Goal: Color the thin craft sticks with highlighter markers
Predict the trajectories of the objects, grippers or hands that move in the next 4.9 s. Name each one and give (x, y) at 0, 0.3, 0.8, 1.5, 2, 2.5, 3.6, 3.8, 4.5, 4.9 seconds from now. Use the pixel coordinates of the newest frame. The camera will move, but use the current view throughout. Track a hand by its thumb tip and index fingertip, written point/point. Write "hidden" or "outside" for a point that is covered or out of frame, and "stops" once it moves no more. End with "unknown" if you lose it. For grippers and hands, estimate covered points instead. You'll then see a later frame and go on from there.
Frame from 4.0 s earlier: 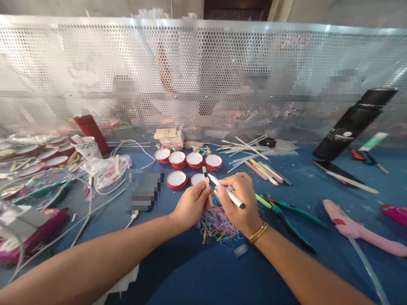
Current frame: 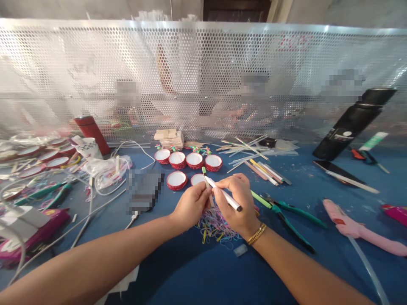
wooden craft stick with green tip: (207, 186) (207, 185) (207, 185) (206, 185) (207, 185) (206, 183) (203, 183) (203, 184) (208, 185) (200, 179)
white marker with black end: (224, 194) (225, 193) (224, 194) (226, 193) (224, 194) (242, 178) (256, 258) (252, 261) (244, 200) (238, 199)
clear marker cap: (240, 250) (240, 250) (240, 250) (240, 250) (240, 250) (240, 250) hidden hidden (230, 191) (214, 188)
left hand: (213, 187)/(209, 199) (212, 186)/(208, 199) (212, 186)/(209, 199) (212, 185)/(209, 197) (212, 185)/(209, 198) (212, 184)/(212, 194) (210, 181)/(209, 191) (210, 182)/(210, 190) (225, 194)/(221, 195) (215, 183)/(206, 189)
right hand: (217, 189)/(216, 189) (219, 188)/(217, 189) (218, 188)/(217, 189) (219, 188)/(218, 188) (218, 188)/(217, 189) (234, 174)/(227, 170) (245, 248)/(245, 252) (251, 246)/(243, 251) (221, 196)/(231, 196) (234, 196)/(230, 205)

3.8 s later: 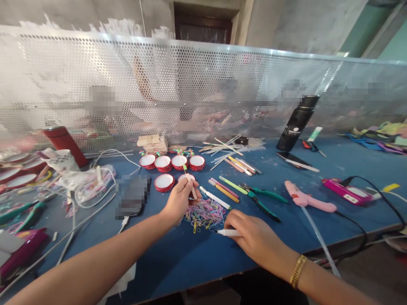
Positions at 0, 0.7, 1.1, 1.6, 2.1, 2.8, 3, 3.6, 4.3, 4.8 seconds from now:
white marker with black end: (233, 233) (220, 185) (215, 185) (210, 195) (212, 195) (221, 196) (222, 197) (232, 181) (226, 182) (226, 182)
clear marker cap: hidden (211, 181) (198, 181) (199, 182) (204, 188) (210, 191) (211, 192) (221, 175) (217, 176) (217, 176)
left hand: (195, 179)/(196, 186) (208, 186)/(205, 189) (200, 178)/(192, 185) (200, 178)/(196, 185) (205, 182)/(202, 187) (207, 184)/(204, 191) (209, 185)/(205, 191) (197, 182)/(198, 187) (196, 178)/(198, 184) (196, 178)/(197, 185)
right hand: (234, 228)/(228, 233) (205, 188)/(214, 188) (216, 187)/(214, 196) (214, 199)/(209, 199) (213, 198)/(209, 204) (214, 197)/(206, 199) (215, 198)/(207, 195) (239, 184)/(231, 183) (234, 186)/(229, 182) (249, 162)/(246, 165)

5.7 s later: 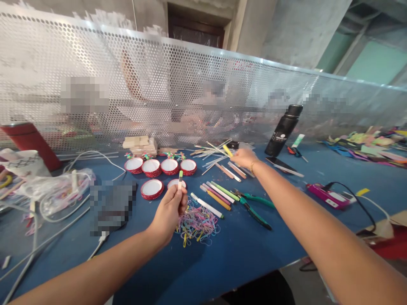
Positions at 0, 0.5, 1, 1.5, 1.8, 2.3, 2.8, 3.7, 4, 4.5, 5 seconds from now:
wooden craft stick with green tip: (180, 184) (181, 192) (190, 193) (185, 191) (194, 195) (183, 184) (185, 195) (187, 194) stops
yellow marker: (231, 155) (224, 184) (224, 194) (240, 200) (240, 208) (231, 197) (222, 198) (207, 209) stops
clear marker cap: hidden (200, 188) (196, 196) (199, 193) (206, 201) hidden hidden hidden hidden hidden hidden
left hand: (186, 187)/(186, 194) (196, 191)/(195, 196) (203, 195)/(195, 209) (199, 191)/(200, 203) (205, 196)/(200, 209) (189, 186)/(196, 192) (199, 193)/(200, 204) (201, 197)/(197, 210) stops
right hand: (229, 159)/(233, 160) (208, 186)/(213, 186) (210, 184)/(208, 195) (214, 193)/(214, 180) (214, 201)/(216, 192) (217, 192)/(217, 185) (213, 185)/(211, 180) (201, 201)/(201, 203) stops

